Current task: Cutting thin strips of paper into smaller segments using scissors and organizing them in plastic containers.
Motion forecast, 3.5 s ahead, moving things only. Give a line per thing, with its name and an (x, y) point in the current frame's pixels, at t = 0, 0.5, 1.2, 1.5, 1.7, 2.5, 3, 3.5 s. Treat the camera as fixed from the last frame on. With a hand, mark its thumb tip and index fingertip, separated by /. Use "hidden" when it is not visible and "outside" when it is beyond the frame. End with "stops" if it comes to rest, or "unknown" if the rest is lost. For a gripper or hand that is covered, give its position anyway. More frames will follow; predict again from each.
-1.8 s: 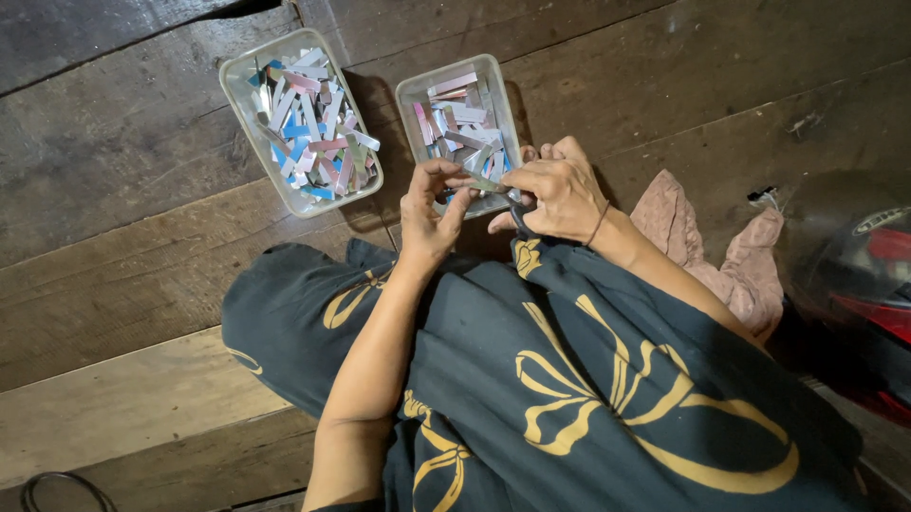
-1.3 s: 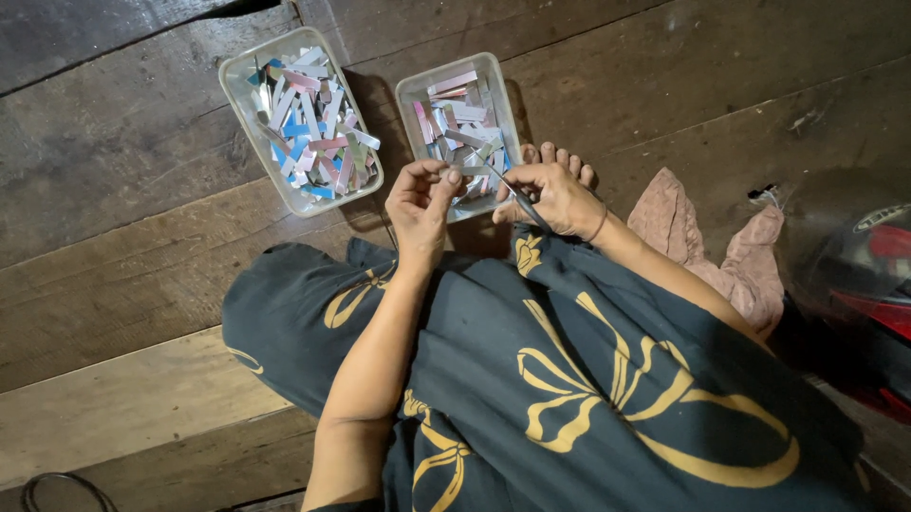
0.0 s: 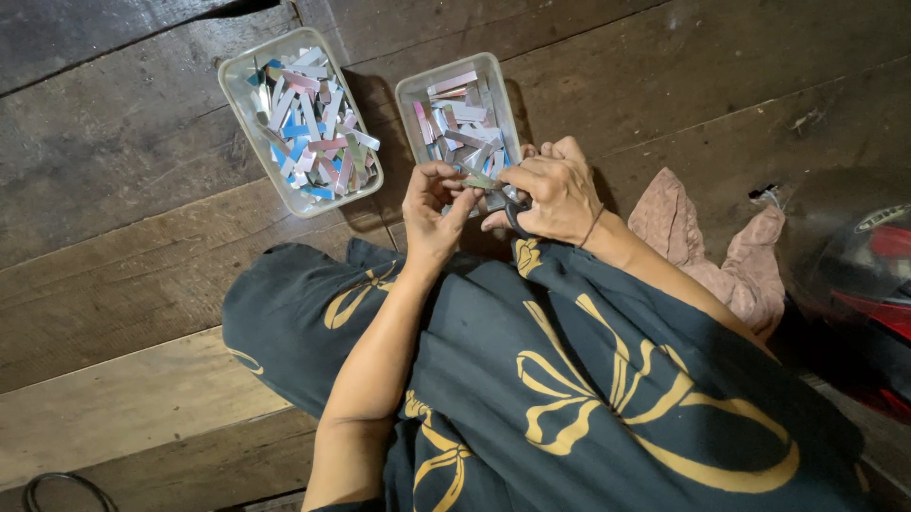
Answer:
black-handled scissors: (505, 195) (507, 190) (510, 192) (510, 192) (512, 193) (519, 164) (520, 169) (592, 189)
left hand: (483, 190)/(454, 172) (480, 190)/(449, 166) (480, 190)/(449, 164) (481, 193)/(457, 168) (481, 195)/(458, 170) (411, 167)/(390, 151) (484, 157)/(486, 139) (504, 164)/(495, 143)
right hand: (481, 225)/(501, 181) (485, 216)/(502, 182) (492, 230)/(502, 187) (489, 228)/(504, 183) (490, 228)/(504, 183) (510, 197)/(522, 165) (519, 201)/(525, 166) (562, 194)/(570, 174)

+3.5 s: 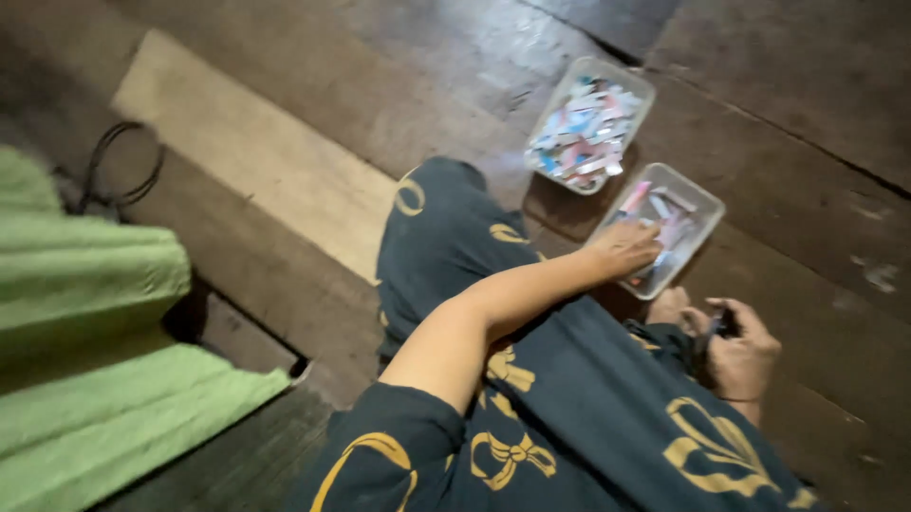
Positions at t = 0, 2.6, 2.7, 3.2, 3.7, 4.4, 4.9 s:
black-handled scissors: (716, 324) hidden (747, 303) (701, 254) (691, 257) (690, 257) (685, 253)
clear plastic container partly filled with strips: (658, 230) (661, 208) (660, 210) (655, 199) stops
left hand: (641, 272)/(653, 253) (655, 256)/(667, 249) (651, 255)/(657, 252) (650, 246)/(657, 235) (644, 237)/(664, 221) (637, 243)/(670, 223) (635, 230)/(657, 217)

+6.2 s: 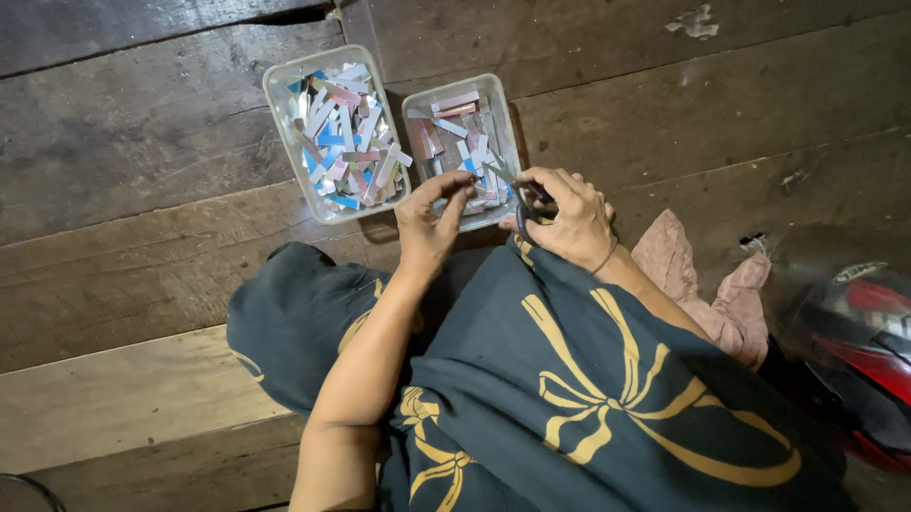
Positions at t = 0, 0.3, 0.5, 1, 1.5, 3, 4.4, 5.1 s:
black-handled scissors: (515, 186) (512, 196) (506, 201) (504, 204) (505, 204) (506, 213) stops
thin shiny paper strip: (475, 181) (477, 183) (485, 194) (485, 199) (484, 198) (484, 206) (469, 195) (483, 200)
left hand: (475, 187)/(473, 178) (472, 189)/(466, 165) (476, 197)/(464, 166) (482, 202)/(463, 177) (484, 204)/(459, 184) (480, 209)/(463, 181) (469, 195)/(450, 186) (480, 199)/(465, 180)
right hand: (510, 217)/(520, 176) (515, 232)/(512, 184) (506, 229)/(506, 190) (501, 233)/(504, 193) (504, 231)/(506, 196) (509, 242)/(510, 202) (503, 239)/(505, 206) (498, 239)/(507, 203)

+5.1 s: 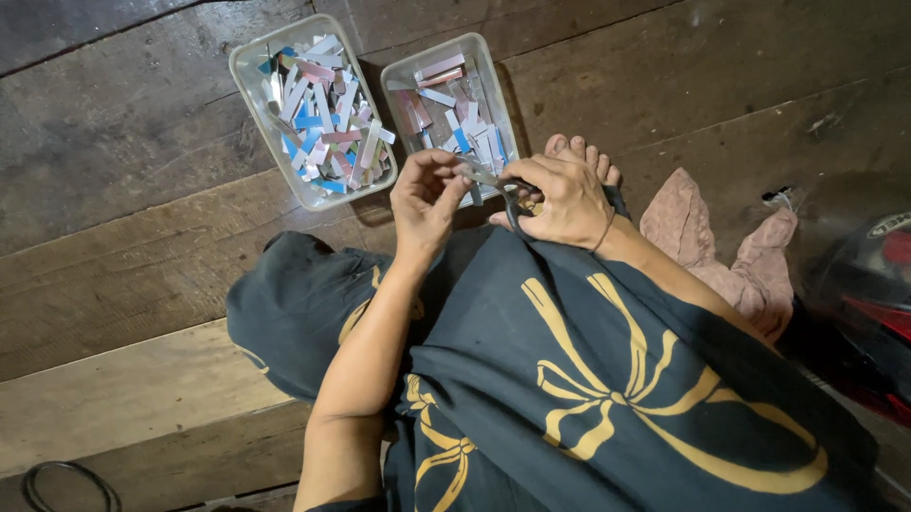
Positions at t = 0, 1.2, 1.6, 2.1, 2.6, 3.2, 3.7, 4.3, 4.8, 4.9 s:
thin shiny paper strip: (474, 175) (477, 178) (475, 179) (479, 178) (479, 183) (479, 184) (355, 129) hidden hidden hidden
left hand: (471, 174)/(453, 155) (475, 185)/(447, 172) (480, 184)/(451, 170) (477, 182)/(447, 156) (476, 188)/(451, 164) (476, 190)/(448, 168) (358, 136)/(355, 127) (333, 123)/(290, 88) (346, 131)/(303, 88) (350, 131)/(326, 99)
right hand: (492, 216)/(500, 177) (495, 212)/(500, 177) (499, 213)/(504, 182) (493, 216)/(502, 176) (497, 212)/(504, 178) (497, 214)/(506, 181) (506, 203)/(514, 172) stops

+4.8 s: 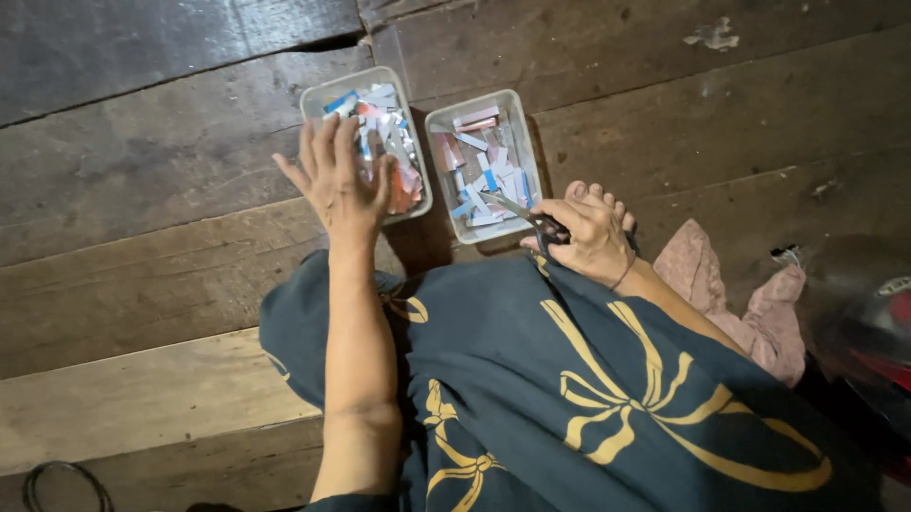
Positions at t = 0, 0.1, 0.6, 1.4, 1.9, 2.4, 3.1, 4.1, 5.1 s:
left hand: (389, 161)/(359, 122) (393, 162)/(377, 133) (495, 203)/(496, 200) (500, 191)/(498, 191) (509, 210)/(508, 198) (512, 215)/(510, 205) (513, 217)/(510, 210) (505, 213)/(497, 191) (504, 213)/(493, 194)

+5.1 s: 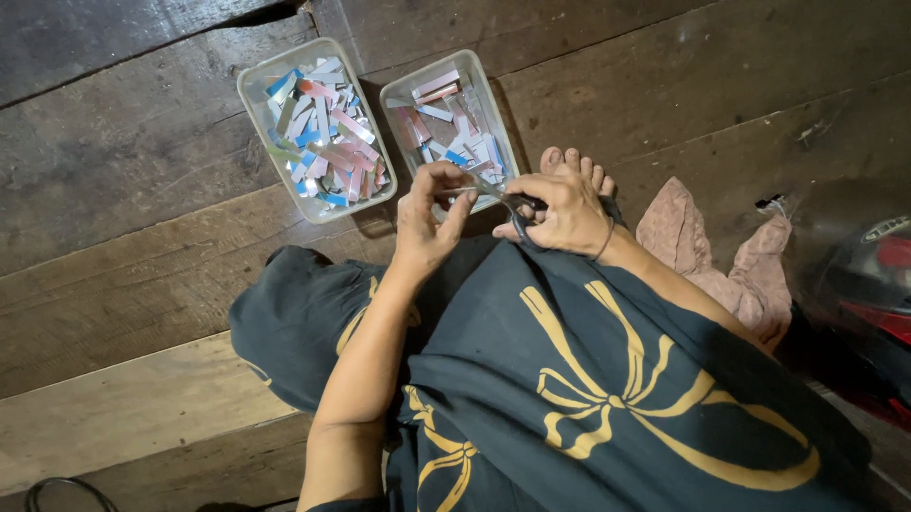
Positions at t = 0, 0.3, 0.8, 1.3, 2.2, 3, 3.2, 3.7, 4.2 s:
thin shiny paper strip: (467, 189) (471, 182) (471, 173) (482, 193) stops

